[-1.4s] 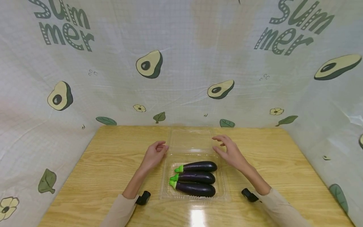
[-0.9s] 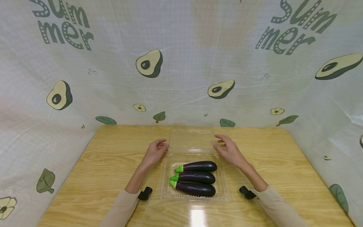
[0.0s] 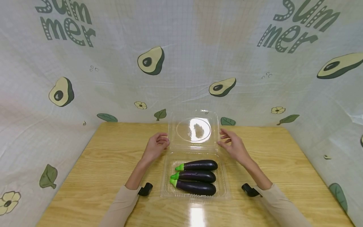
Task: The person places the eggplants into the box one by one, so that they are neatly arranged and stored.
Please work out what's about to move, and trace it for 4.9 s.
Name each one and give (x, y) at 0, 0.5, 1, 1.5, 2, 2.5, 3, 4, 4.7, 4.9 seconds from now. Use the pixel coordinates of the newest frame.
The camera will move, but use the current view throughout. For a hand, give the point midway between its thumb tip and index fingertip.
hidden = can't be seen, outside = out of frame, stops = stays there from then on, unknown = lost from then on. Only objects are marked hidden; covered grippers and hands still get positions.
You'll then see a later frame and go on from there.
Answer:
clear plastic clamshell box with hinged lid: (194, 155) (195, 154) (196, 153) (196, 156) (197, 162) (196, 166) stops
left hand: (169, 139) (169, 140) (169, 140) (169, 142) (166, 146) (164, 150) (164, 154) (166, 158) (165, 172) (164, 179)
right hand: (221, 137) (223, 135) (226, 134) (227, 138) (228, 148) (229, 155) (230, 160) (228, 165) (230, 178) (230, 185)

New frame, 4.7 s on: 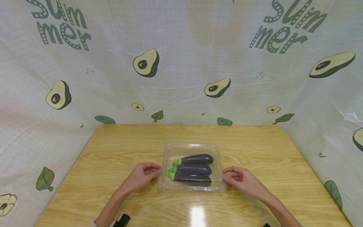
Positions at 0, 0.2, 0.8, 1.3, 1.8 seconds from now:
left hand: (161, 172) (161, 179) (162, 191) stops
right hand: (226, 178) (226, 184) (226, 191) stops

